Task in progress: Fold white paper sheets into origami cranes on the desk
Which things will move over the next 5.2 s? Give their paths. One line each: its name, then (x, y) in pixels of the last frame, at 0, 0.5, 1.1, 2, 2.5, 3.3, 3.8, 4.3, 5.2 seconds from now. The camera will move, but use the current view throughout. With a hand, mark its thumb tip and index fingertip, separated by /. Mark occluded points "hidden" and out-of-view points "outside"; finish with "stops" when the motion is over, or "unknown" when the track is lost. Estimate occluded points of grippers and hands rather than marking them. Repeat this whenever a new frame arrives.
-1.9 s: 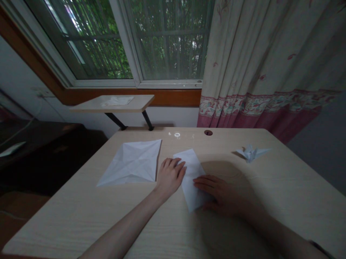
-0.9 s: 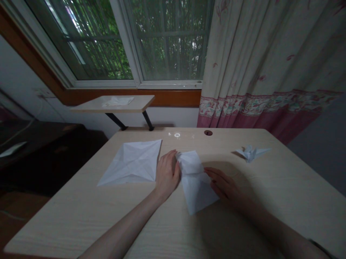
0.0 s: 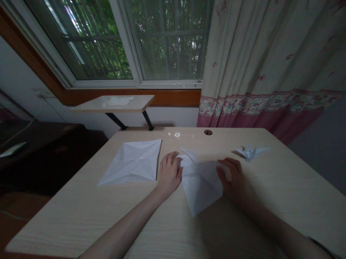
white square paper sheet: (198, 180) (199, 172) (199, 171) (198, 176) (199, 176) (200, 170) (200, 171) (200, 174) (200, 184)
right hand: (220, 169)/(218, 161) (225, 163)/(223, 158) (217, 167)/(212, 163) (216, 167)/(212, 160) (216, 166)/(215, 158) (218, 164)/(216, 155) (214, 164)/(216, 155) (214, 164)/(213, 155) (229, 168)/(215, 166)

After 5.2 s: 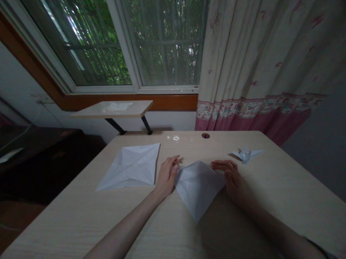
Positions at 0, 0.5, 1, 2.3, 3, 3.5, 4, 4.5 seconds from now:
white square paper sheet: (198, 187) (198, 190) (196, 191) (197, 183) (197, 183) (197, 183) (196, 180) (196, 179)
left hand: (177, 166)/(180, 158) (179, 168)/(187, 171) (187, 174)/(190, 177) (191, 182)/(192, 170) (191, 181)/(189, 166) (191, 181)/(189, 166) (188, 177)/(185, 164) (187, 175)/(184, 164)
right hand: (226, 171)/(212, 169) (220, 170)/(211, 172) (206, 180)/(200, 180) (203, 186)/(197, 172) (202, 185)/(199, 170) (202, 187)/(200, 168) (203, 187)/(199, 169) (204, 198)/(198, 174)

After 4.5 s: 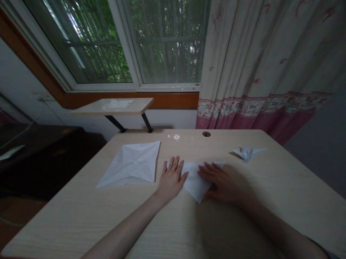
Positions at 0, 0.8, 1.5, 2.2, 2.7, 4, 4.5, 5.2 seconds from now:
white square paper sheet: (196, 178) (196, 178) (197, 183) (198, 186) (198, 180) stops
left hand: (187, 173)/(184, 162) (191, 190)/(192, 177) (184, 175)/(187, 173) (178, 171)/(181, 169) (180, 169)/(186, 162) (194, 186)/(196, 173) stops
right hand: (204, 196)/(198, 173) (205, 188)/(200, 174) (210, 179)/(203, 170) (217, 173)/(212, 162) (215, 170)/(207, 164) (213, 170)/(213, 159) (216, 165)/(217, 157) (220, 167)/(221, 154)

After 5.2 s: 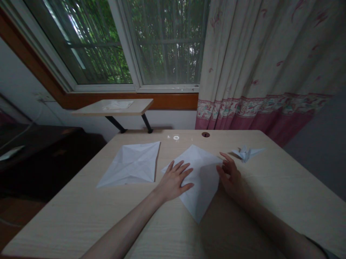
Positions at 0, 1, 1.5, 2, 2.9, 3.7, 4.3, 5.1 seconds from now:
white square paper sheet: (197, 178) (189, 179) (182, 177) (182, 179) (183, 180) (189, 178) stops
left hand: (193, 186)/(194, 171) (192, 187)/(192, 168) (163, 157)/(169, 152) (173, 161)/(175, 156) (179, 168)/(183, 166) (184, 172)/(187, 168) (185, 173)/(192, 168) (184, 171)/(190, 167)
right hand: (219, 166)/(220, 154) (206, 191)/(197, 173) (201, 200)/(191, 179) (200, 203)/(190, 181) (199, 209)/(188, 182) (202, 184)/(194, 178) (203, 188)/(196, 175) (203, 200)/(194, 181)

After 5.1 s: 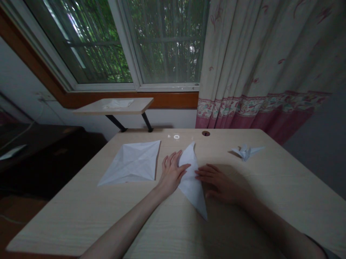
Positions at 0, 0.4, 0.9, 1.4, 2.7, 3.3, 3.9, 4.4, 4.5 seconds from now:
white square paper sheet: (190, 178) (188, 177) (189, 176) (190, 173) (189, 160) (190, 161) (193, 164) stops
left hand: (184, 170)/(191, 166) (184, 170)/(184, 170) (192, 181)/(187, 170) (192, 190)/(191, 175) (184, 176)/(190, 167) (187, 175)/(190, 169) (190, 178)/(195, 171) (191, 175)/(191, 165) (190, 175)/(191, 165)
right hand: (203, 198)/(195, 180) (204, 201)/(195, 185) (207, 176)/(198, 171) (215, 167)/(208, 156) (216, 161)/(216, 154) (218, 160)/(219, 158) (211, 172)/(201, 167) (205, 175)/(197, 165) (205, 176)/(197, 165)

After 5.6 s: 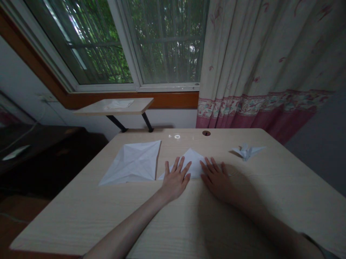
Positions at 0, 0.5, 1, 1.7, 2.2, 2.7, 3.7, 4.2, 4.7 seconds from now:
white square paper sheet: (194, 165) (193, 165) (193, 164) (194, 163) (193, 163) (192, 163) (194, 157) (193, 160) (198, 176)
left hand: (189, 174)/(192, 163) (189, 174)/(182, 159) (188, 173)/(184, 158) (188, 173)/(185, 159) (187, 174)/(186, 160) (188, 174)/(190, 162) (184, 170)/(187, 154) (177, 168)/(176, 154) (179, 164)/(184, 160)
right hand: (204, 175)/(200, 164) (204, 175)/(203, 164) (206, 173)/(206, 163) (208, 170)/(207, 164) (208, 171)/(206, 164) (209, 171)/(205, 163) (209, 169)/(211, 153) (219, 165)/(214, 153) (221, 162)/(212, 162)

